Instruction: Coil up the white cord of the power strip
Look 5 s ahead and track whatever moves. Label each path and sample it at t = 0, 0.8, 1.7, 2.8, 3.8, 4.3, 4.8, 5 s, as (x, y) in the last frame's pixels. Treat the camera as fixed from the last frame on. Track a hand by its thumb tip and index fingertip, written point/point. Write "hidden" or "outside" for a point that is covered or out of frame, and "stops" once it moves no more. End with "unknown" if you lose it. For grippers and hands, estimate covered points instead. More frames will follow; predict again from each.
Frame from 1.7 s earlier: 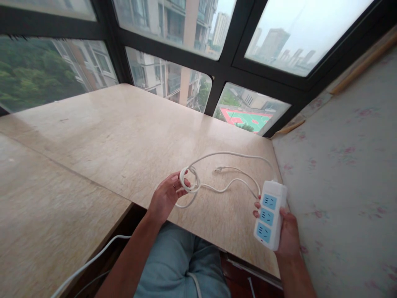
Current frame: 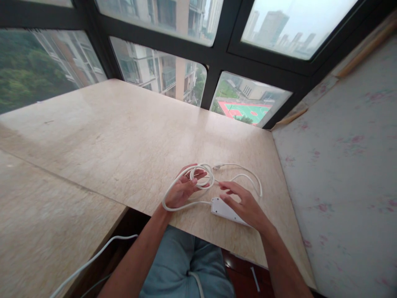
white power strip with blue sockets and white cord: (230, 211) (231, 210) (238, 211) (246, 213) (243, 208) (237, 199) (237, 192) (240, 193)
left hand: (197, 180)/(197, 166) (197, 160)/(200, 164) (189, 161)/(183, 161) (185, 175)/(181, 181) (202, 168)/(203, 174) (210, 170)/(217, 174) (223, 174)/(223, 171) (231, 178)/(230, 173)
right hand: (222, 195)/(217, 184) (206, 168)/(203, 165) (231, 159)/(224, 155) (246, 140)/(248, 151) (219, 172)/(219, 177) (231, 151)/(231, 156) (256, 134)/(252, 141) (251, 136)/(247, 143)

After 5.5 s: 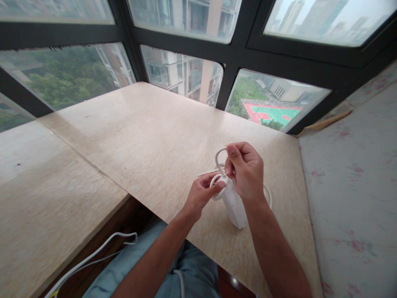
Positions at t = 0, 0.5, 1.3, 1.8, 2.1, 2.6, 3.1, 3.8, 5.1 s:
white power strip with blue sockets and white cord: (234, 204) (233, 203) (266, 159) (286, 173) (296, 191) (273, 190) (251, 168) (238, 179) (172, 151)
left hand: (226, 182)/(227, 175) (228, 180)/(226, 175) (197, 178)/(197, 180) (183, 176)/(184, 181) (182, 175)/(183, 175) (192, 178)/(192, 172) (207, 194)/(204, 185) (204, 195)/(194, 179) (160, 161)/(159, 155)
right hand: (229, 145)/(228, 152) (232, 144)/(229, 153) (367, 155)/(320, 143) (396, 153)/outside outside (337, 137)/(334, 143) (283, 136)/(277, 132) (194, 168)/(190, 163) (227, 185)/(225, 186)

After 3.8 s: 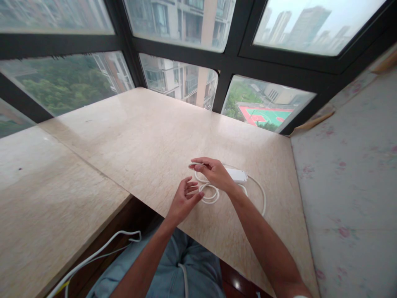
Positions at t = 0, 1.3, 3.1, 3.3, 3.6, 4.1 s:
white power strip with blue sockets and white cord: (234, 175) (172, 152) (181, 154) stops
left hand: (203, 192)/(193, 178) (161, 162)/(160, 157) (215, 164)/(213, 163) (218, 161)/(215, 157) (223, 163)/(213, 137) (213, 170)/(208, 161)
right hand: (194, 166)/(189, 162) (225, 183)/(223, 184) (245, 167)/(244, 151) (231, 170)/(224, 157) (213, 179)/(209, 172) (224, 179)/(220, 183)

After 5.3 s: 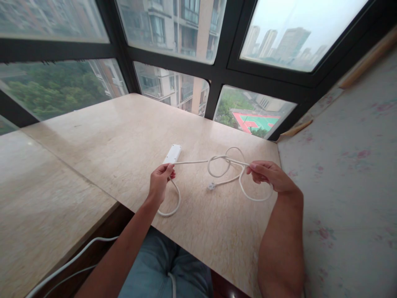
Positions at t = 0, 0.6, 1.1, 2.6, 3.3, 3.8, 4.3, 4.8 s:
white power strip with blue sockets and white cord: (172, 156) (170, 159) (169, 159) (167, 161) (172, 163) (179, 164) (181, 163) (183, 167)
left hand: (174, 165)/(174, 167) (185, 185)/(186, 187) (195, 190)/(200, 191) (200, 195)/(204, 204) (184, 186)/(190, 191) (187, 186)/(193, 193) (189, 189)/(194, 194) (183, 187)/(185, 189)
right hand: (251, 165)/(248, 174) (222, 181)/(223, 186) (201, 186)/(195, 180) (205, 247)/(210, 228) (251, 248)/(260, 238) (270, 271)/(291, 264) (200, 204)/(194, 196) (194, 194)/(192, 195)

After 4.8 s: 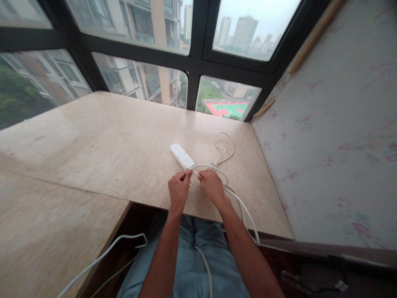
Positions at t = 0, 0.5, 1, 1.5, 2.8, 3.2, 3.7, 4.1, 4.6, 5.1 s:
white power strip with blue sockets and white cord: (182, 156) (201, 175) (244, 153) (249, 146) (242, 163) (242, 164) (242, 164) (242, 164) (240, 163) (237, 155)
left hand: (191, 171)/(192, 173) (188, 168)/(190, 172) (169, 167)/(172, 172) (150, 171)/(152, 177) (166, 169)/(158, 166) (171, 171)/(156, 165) (207, 179)/(198, 166) (214, 176)/(211, 165) (193, 163)/(193, 158) (191, 161)/(190, 154)
right hand: (200, 176)/(197, 177) (225, 186)/(221, 185) (288, 149)/(288, 156) (276, 142)/(278, 148) (264, 166)/(266, 170) (263, 178)/(268, 173) (264, 188)/(265, 180) (256, 190)/(248, 182) (244, 193)/(234, 186) (224, 165)/(217, 162)

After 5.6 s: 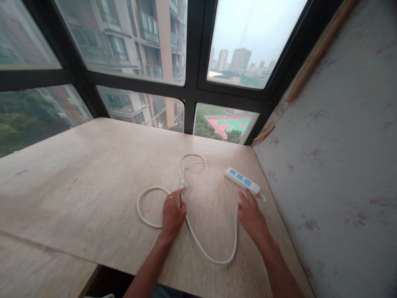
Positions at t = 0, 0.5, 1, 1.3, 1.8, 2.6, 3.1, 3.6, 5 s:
left hand: (181, 200)/(182, 190) (180, 199)/(182, 192) (180, 200)/(182, 193) (180, 200)/(183, 193) (180, 200)/(181, 193) (199, 175)/(193, 172) (209, 188)/(210, 179) (216, 196)/(216, 198) (209, 181)/(212, 173)
right hand: (238, 202)/(233, 191) (188, 188)/(189, 176) (186, 168)/(188, 160) (183, 166)/(187, 165) (207, 168)/(215, 162) (220, 172)/(223, 170) (219, 173)/(217, 173) (216, 175)/(218, 171) (210, 172)/(211, 169)

